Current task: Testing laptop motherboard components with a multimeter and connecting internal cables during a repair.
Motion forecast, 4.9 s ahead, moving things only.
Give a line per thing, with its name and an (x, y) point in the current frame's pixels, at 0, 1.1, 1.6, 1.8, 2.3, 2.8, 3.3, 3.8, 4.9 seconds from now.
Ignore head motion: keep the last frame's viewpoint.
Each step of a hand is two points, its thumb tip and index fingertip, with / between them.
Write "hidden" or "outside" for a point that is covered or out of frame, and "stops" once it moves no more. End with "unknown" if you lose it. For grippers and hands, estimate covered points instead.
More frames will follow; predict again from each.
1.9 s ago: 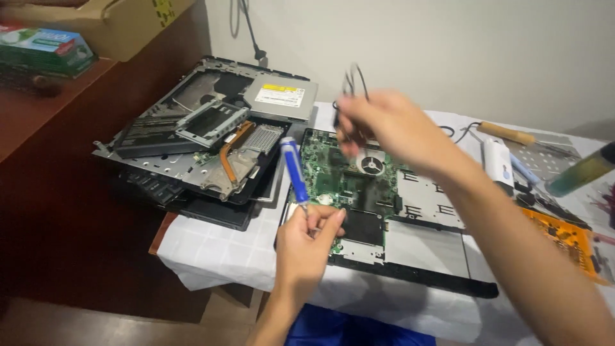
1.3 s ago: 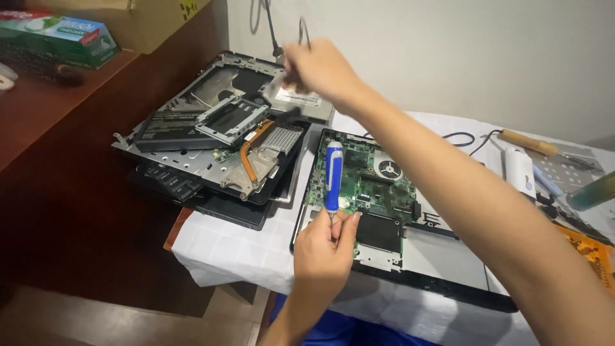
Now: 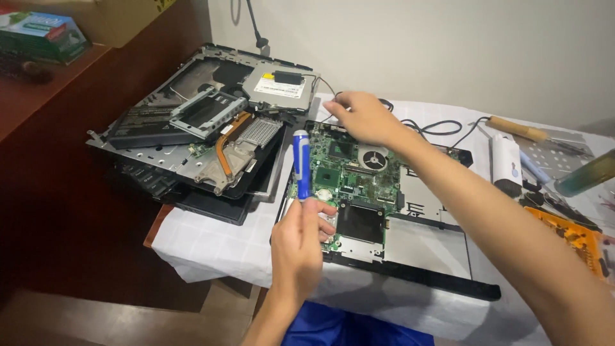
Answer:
blue-handled screwdriver: (303, 181) (375, 156) (465, 147) (458, 160) (449, 161) (454, 156) (450, 160) (489, 155) (479, 175)
left hand: (309, 203)/(333, 215) (362, 173)/(365, 158) (353, 184)/(351, 174) (353, 183)/(351, 175) (358, 174)/(353, 170) (375, 158)/(373, 157) (360, 158)/(367, 159) (371, 166)/(368, 156) (372, 172)/(369, 158)
right hand: (325, 103)/(331, 113) (371, 183)/(366, 138) (474, 108)/(438, 130) (455, 116)/(430, 140) (438, 131)/(432, 137) (451, 118)/(434, 135) (461, 120)/(423, 135) (484, 129)/(478, 122) (499, 141)/(512, 142)

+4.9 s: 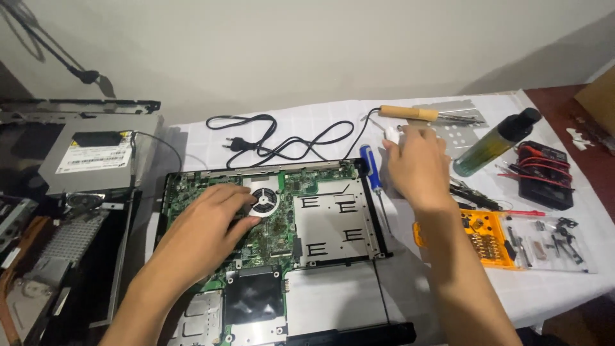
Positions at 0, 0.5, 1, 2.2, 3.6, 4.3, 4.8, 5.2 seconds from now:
black digital multimeter: (545, 175) (545, 175) (551, 169) (278, 282) (297, 244) (320, 219) (328, 207) (335, 218)
red test probe with lead: hidden hidden (541, 179) (386, 220) (329, 316) hidden hidden hidden
left hand: (256, 221)/(253, 199) (256, 228)/(255, 205) (245, 228)/(247, 206) (199, 295)/(233, 248) (246, 241)/(251, 224) (288, 255)/(285, 228) (327, 221)/(318, 204) (334, 250)/(337, 224)
right hand: (388, 140)/(403, 134) (562, 166)/(557, 177) (535, 173)/(566, 153) (332, 220)/(314, 245) outside/(322, 335) (364, 255)/(274, 189) (385, 172)/(284, 182) (353, 160)/(301, 214)

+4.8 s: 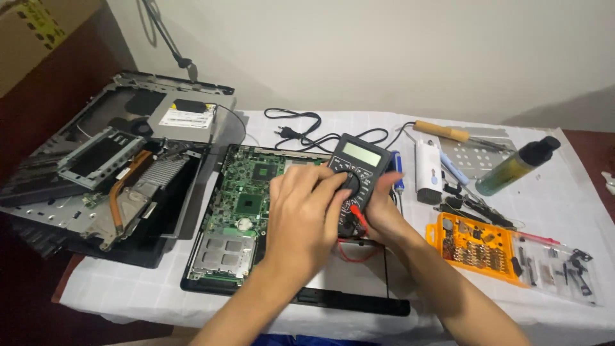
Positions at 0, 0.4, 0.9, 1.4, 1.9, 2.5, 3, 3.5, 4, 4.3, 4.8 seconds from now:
black digital multimeter: (353, 183) (354, 195) (355, 204) (358, 181) (394, 139) (504, 125) (449, 149) (356, 195) (359, 210) stops
red test probe with lead: hidden hidden hidden hidden (373, 236) (287, 251) (267, 238) (213, 263) (300, 154) (341, 184) (380, 130)
black test probe with lead: hidden hidden hidden hidden (371, 230) (345, 221) (305, 230) (245, 295) (283, 254) (294, 173) (353, 185)
left hand: (350, 191)/(345, 179) (351, 218)/(357, 198) (360, 230)/(352, 203) (327, 203)/(312, 169) (351, 260)/(351, 249) (271, 251)/(261, 261) (167, 177)/(191, 189) (175, 133)/(203, 147) (223, 92)/(233, 98) (249, 72)/(262, 72) (324, 140)/(295, 122)
right hand: (404, 163)/(319, 164) (380, 155)/(328, 193) (372, 154)/(321, 190) (407, 148)/(325, 167) (420, 134)/(385, 115) (550, 125)/(494, 104) (469, 138)/(432, 131) (355, 197)/(383, 170) (359, 210)/(378, 192) (306, 199)/(275, 211) (351, 118)/(333, 118)

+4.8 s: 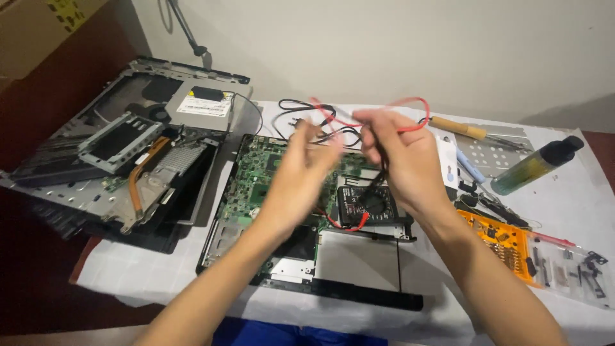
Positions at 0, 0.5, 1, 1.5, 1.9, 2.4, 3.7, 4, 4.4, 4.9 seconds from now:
red test probe with lead: (406, 127) (420, 102) (421, 136) (407, 154) (388, 158) (394, 150) (377, 147) (370, 146) stops
black test probe with lead: (375, 183) (367, 145) (310, 98) (353, 127) (350, 140) (351, 141) (359, 144) stops
left hand: (350, 136)/(316, 116) (371, 169)/(374, 163) (332, 97)/(321, 98) (362, 145)/(362, 137) (353, 157)/(350, 148) (353, 156)/(350, 150) (358, 161)/(357, 148) stops
right hand: (376, 113)/(356, 114) (388, 83)/(366, 79) (431, 112)/(394, 139) (414, 127)/(404, 143) (384, 164)/(382, 154) (394, 152)/(394, 140) (374, 157)/(371, 144) (370, 153)/(365, 147) stops

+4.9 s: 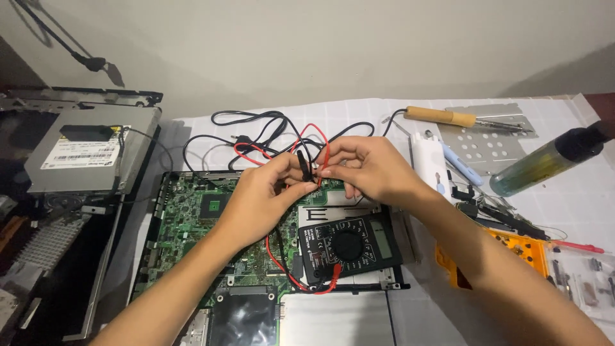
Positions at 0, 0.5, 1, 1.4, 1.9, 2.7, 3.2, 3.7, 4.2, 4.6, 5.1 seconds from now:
red test probe with lead: (325, 161) (326, 163) (330, 167) (335, 172) (334, 169) (325, 163) (324, 163) (325, 162) (325, 162) (326, 163) (329, 166)
left hand: (306, 187)/(306, 172) (307, 188)/(309, 172) (304, 188)/(307, 174) (306, 188)/(307, 172) (307, 188)/(309, 173) (311, 188)/(310, 173) (310, 188)/(309, 172) (308, 180)/(311, 170) (301, 177)/(306, 164) stops
right hand: (325, 173)/(320, 166) (324, 173)/(319, 162) (328, 185)/(322, 176) (331, 186)/(325, 183) (330, 182)/(323, 177) (324, 176)/(319, 166) (324, 177)/(318, 171) (326, 181)/(321, 176) (325, 182)/(321, 176) stops

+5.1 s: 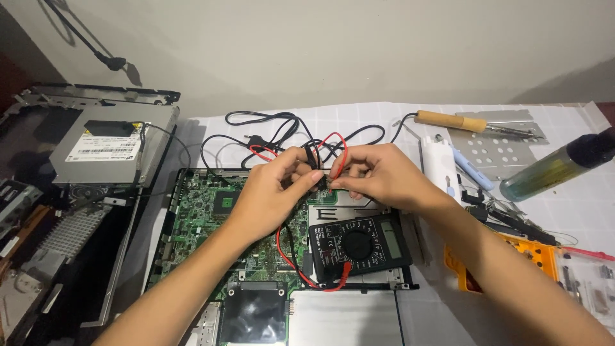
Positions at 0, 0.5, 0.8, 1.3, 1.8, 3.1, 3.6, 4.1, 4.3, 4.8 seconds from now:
red test probe with lead: (340, 166) (345, 169) (344, 170) (349, 179) (351, 175) (345, 179) (344, 177) (339, 170) stops
right hand: (337, 186)/(332, 175) (340, 186)/(334, 176) (339, 188)/(333, 175) (343, 195)/(335, 186) (343, 192)/(333, 176) (342, 191)/(340, 191) (341, 194)/(340, 195) (338, 186)/(337, 184) stops

